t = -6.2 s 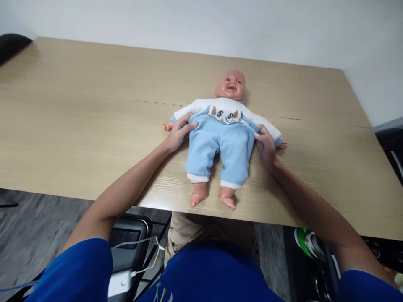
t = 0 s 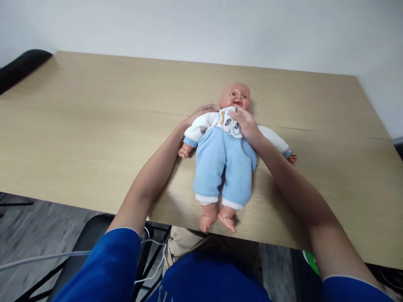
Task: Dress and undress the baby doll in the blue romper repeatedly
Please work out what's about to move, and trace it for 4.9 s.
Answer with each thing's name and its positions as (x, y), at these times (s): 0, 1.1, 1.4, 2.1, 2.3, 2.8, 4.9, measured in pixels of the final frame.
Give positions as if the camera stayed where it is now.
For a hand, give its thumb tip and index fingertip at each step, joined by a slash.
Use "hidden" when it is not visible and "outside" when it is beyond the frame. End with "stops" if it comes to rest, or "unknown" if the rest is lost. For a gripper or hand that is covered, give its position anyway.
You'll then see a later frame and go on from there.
left hand: (222, 110)/(216, 112) (206, 145)/(202, 137) (203, 128)/(203, 122) (256, 133)/(258, 131) (265, 133)/(264, 132) (262, 136)/(262, 131) (243, 116)/(249, 112)
right hand: (225, 109)/(227, 114) (224, 109)/(228, 114) (226, 116)/(233, 119) (272, 157)/(278, 143) (281, 144)/(302, 128) (255, 138)/(258, 119) unknown

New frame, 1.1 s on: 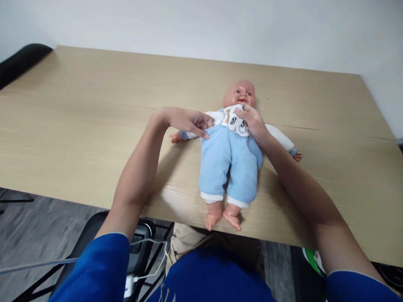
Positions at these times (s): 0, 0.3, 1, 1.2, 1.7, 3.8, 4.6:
left hand: (212, 143)/(207, 135) (208, 125)/(207, 120) (261, 131)/(262, 129) (271, 131)/(270, 130) (269, 134)/(267, 129) (247, 114)/(254, 110) (250, 120)/(256, 117)
right hand: (230, 106)/(234, 112) (232, 114)/(238, 116) (277, 156)/(282, 141) (286, 143)/(307, 127) (261, 136)/(264, 117) unknown

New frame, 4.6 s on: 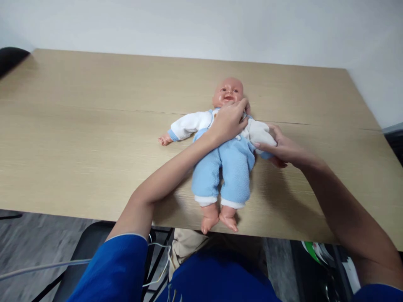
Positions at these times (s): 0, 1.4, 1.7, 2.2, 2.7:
left hand: (242, 118)/(249, 115) (256, 136)/(246, 136) (255, 131)/(255, 130) (256, 140)/(269, 122) (257, 129)/(262, 113)

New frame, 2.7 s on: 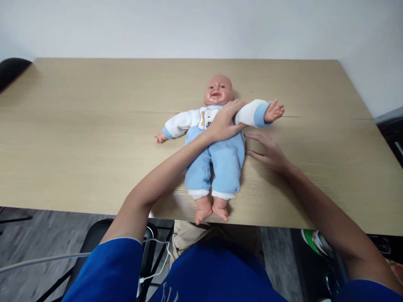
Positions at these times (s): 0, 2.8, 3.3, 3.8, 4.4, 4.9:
baby doll in white top: (217, 137) hidden hidden (203, 118) (214, 129) (219, 137)
blue elephant romper: (216, 157) hidden hidden (197, 141) (210, 150) (217, 157)
right hand: (246, 152)/(245, 140) (208, 136)/(209, 133) (233, 158)/(243, 163) (233, 153)/(247, 159) (234, 152)/(246, 157) (276, 112)/(258, 124)

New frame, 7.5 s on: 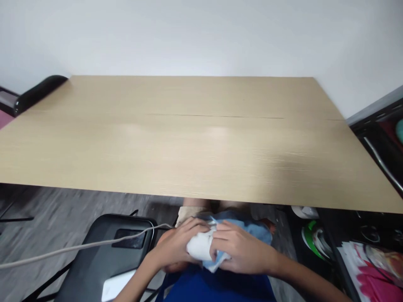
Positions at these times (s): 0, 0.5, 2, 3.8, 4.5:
baby doll in white top: (217, 242) (211, 239) (213, 250) (209, 247) (215, 255)
blue elephant romper: (247, 235) (232, 229) (247, 242) (331, 238) (237, 209)
left hand: (208, 268)/(213, 234) (191, 251)/(196, 242) (198, 234)/(195, 231) (190, 226)/(189, 229) unknown
right hand: (210, 263)/(210, 259) (241, 244)/(243, 245) (230, 206)/(234, 209) (314, 224)/(326, 235) (228, 233)/(226, 234)

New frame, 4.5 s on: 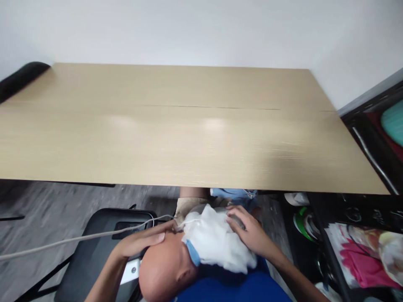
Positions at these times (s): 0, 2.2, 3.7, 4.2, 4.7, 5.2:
baby doll in white top: (214, 239) (217, 153) (212, 128) stops
right hand: (226, 218)/(224, 220) (233, 134)/(230, 130) (232, 139)/(239, 117) stops

